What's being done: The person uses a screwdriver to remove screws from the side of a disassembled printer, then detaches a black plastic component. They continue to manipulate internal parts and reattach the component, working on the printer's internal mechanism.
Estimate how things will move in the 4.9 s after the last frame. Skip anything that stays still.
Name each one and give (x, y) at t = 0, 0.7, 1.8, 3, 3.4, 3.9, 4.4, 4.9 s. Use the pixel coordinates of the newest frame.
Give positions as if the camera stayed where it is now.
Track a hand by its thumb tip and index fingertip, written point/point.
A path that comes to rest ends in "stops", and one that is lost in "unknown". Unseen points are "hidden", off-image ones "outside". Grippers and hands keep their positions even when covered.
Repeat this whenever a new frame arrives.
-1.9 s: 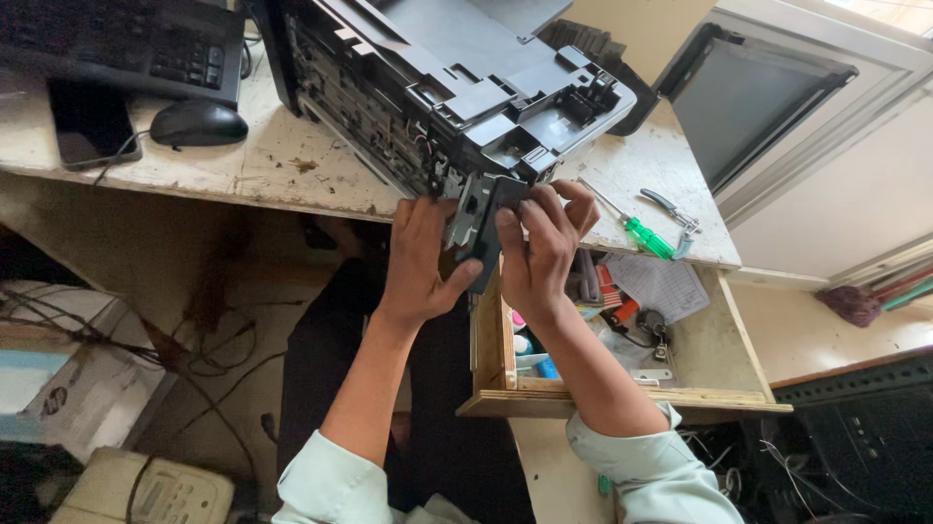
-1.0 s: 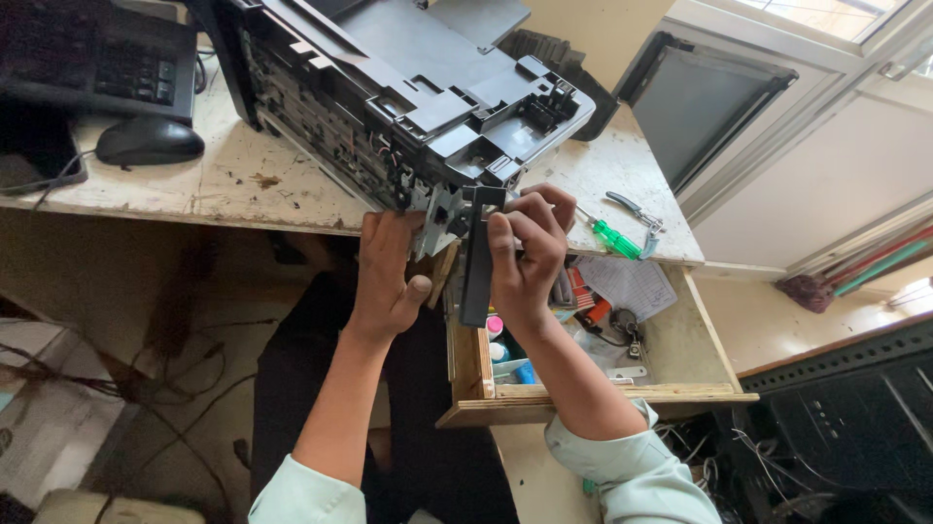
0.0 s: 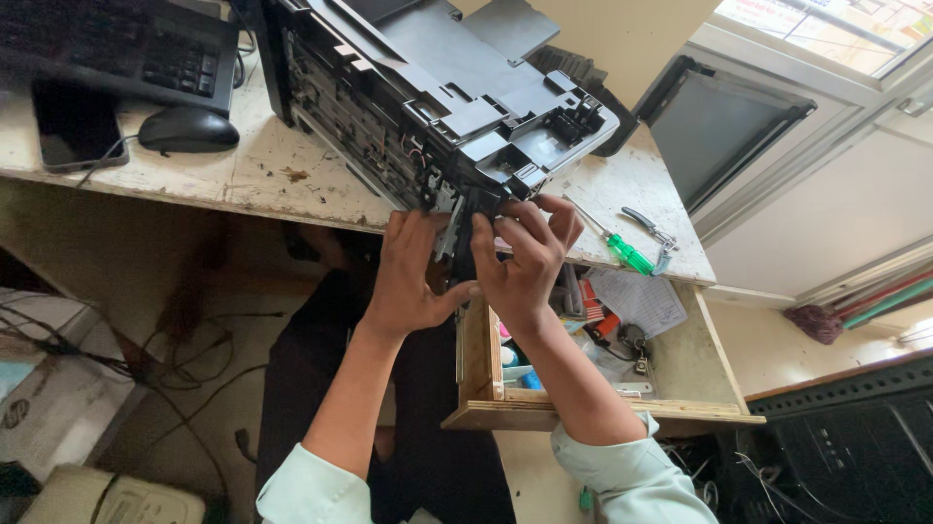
left hand: (486, 288)/(456, 217) (488, 283)/(455, 238) (472, 259)/(452, 219) (450, 233)/(452, 223) stops
right hand: (477, 219)/(493, 235) (479, 218)/(499, 242) (471, 221)/(491, 235) (471, 221)/(483, 227) (463, 221)/(486, 243) (467, 221)/(491, 235) (472, 225)/(487, 195) (473, 209)/(485, 199)

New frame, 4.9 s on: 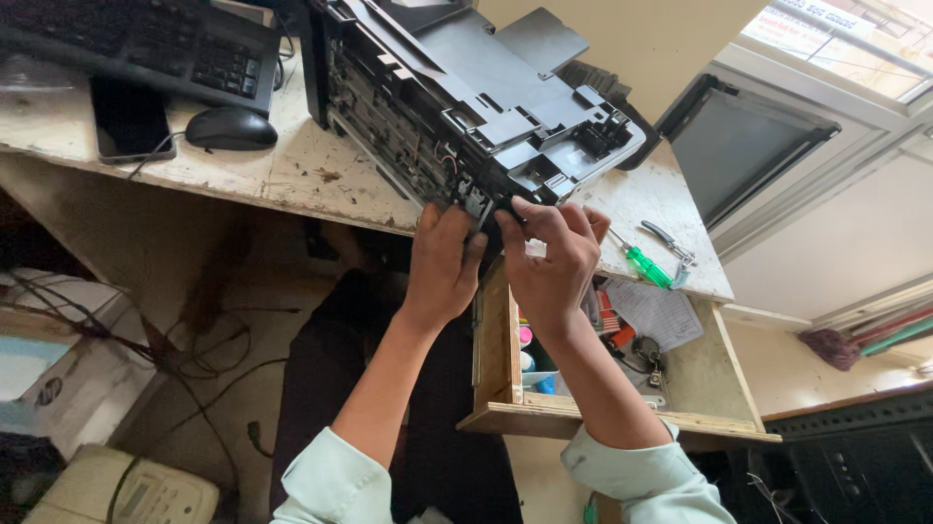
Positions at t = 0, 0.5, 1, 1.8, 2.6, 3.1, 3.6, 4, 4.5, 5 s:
left hand: (480, 235)/(483, 220) (488, 217)/(482, 220) (489, 216)/(480, 223) (475, 245)/(478, 217) (478, 237)/(482, 222) (487, 238)/(481, 220) (482, 239)/(485, 223) (483, 241)/(485, 228) (458, 262)/(467, 229) (477, 258)/(468, 225)
right hand: (503, 212)/(517, 203) (508, 217)/(511, 196) (503, 219)/(519, 233) (499, 219)/(510, 219) (500, 221)/(511, 230) (501, 223)/(513, 232) (511, 222)/(524, 222) (512, 222)/(522, 223) (610, 206)/(600, 205) (553, 240)/(576, 226)

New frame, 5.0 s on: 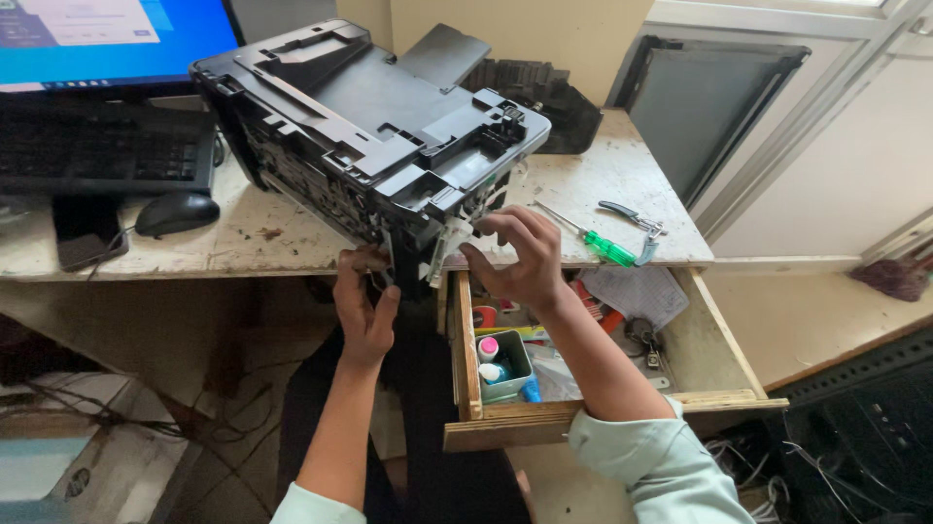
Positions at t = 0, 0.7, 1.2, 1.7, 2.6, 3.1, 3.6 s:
left hand: (394, 280)/(375, 251) (417, 261)/(386, 250) (417, 251)/(398, 238) (425, 243)/(404, 244) stops
right hand: (466, 244)/(479, 227) (470, 224)/(486, 221) (455, 232)/(490, 220) (452, 223)/(471, 196) (454, 214)/(477, 205) (446, 218)/(475, 197) (444, 223)/(475, 198)

